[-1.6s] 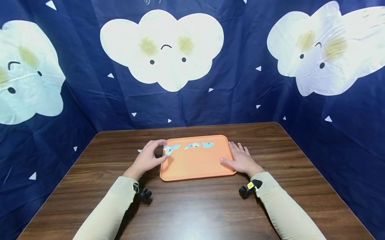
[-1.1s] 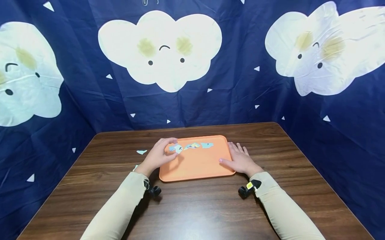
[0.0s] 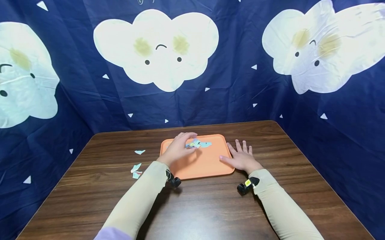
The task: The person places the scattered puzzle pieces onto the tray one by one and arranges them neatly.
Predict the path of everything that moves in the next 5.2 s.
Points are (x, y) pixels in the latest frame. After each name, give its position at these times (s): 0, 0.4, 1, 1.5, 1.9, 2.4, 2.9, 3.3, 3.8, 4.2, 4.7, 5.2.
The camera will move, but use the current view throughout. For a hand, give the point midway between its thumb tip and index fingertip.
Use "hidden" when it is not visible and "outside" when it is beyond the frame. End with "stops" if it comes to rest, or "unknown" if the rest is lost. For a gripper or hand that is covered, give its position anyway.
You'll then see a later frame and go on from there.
light blue puzzle piece with black mark: (197, 143) (202, 142) (209, 141) (213, 143) (216, 144) stops
left hand: (192, 142) (196, 140) (204, 140) (208, 142) (212, 143) (212, 144) (212, 143) (213, 144) (213, 142) (199, 140) (175, 145) (156, 152)

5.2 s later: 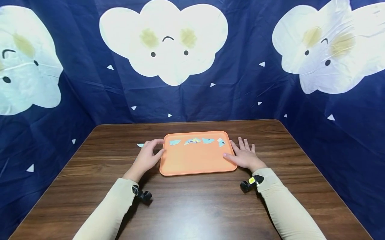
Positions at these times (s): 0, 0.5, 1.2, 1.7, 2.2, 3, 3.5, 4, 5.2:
light blue and white puzzle piece: (139, 161) (139, 161) (139, 161) (139, 159) (139, 158) (141, 155) (159, 151) (172, 152) (174, 150)
left hand: (159, 146) (144, 150) (134, 155) (133, 155) (133, 155) (135, 153) (155, 150) (169, 150) (164, 146)

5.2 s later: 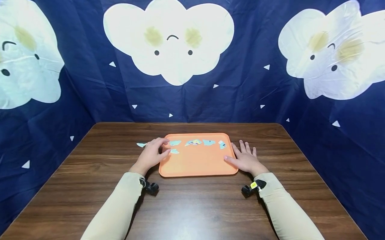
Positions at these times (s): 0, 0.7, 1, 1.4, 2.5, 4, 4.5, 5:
light blue puzzle piece with red stripe: (138, 168) (138, 168) (138, 168) (137, 168) (155, 154) (184, 149) stops
left hand: (164, 147) (141, 161) (136, 165) (135, 166) (152, 152) (182, 147) (183, 147) (169, 141)

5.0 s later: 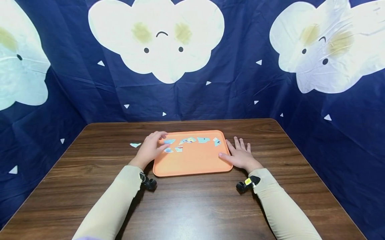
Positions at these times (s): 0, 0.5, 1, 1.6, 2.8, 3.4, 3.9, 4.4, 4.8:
light blue triangular puzzle piece: (135, 145) (136, 144) (136, 144) (137, 145) (155, 145) (173, 145) (187, 146) (186, 149) (185, 148)
left hand: (163, 140) (142, 141) (131, 142) (132, 142) (152, 140) (171, 140) (186, 142) stops

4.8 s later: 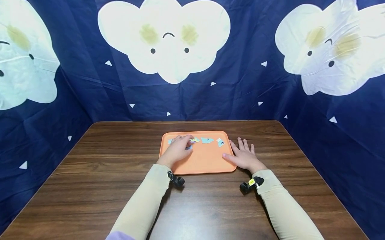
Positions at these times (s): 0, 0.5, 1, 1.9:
left hand: (189, 144) (196, 145) (196, 144) (155, 139)

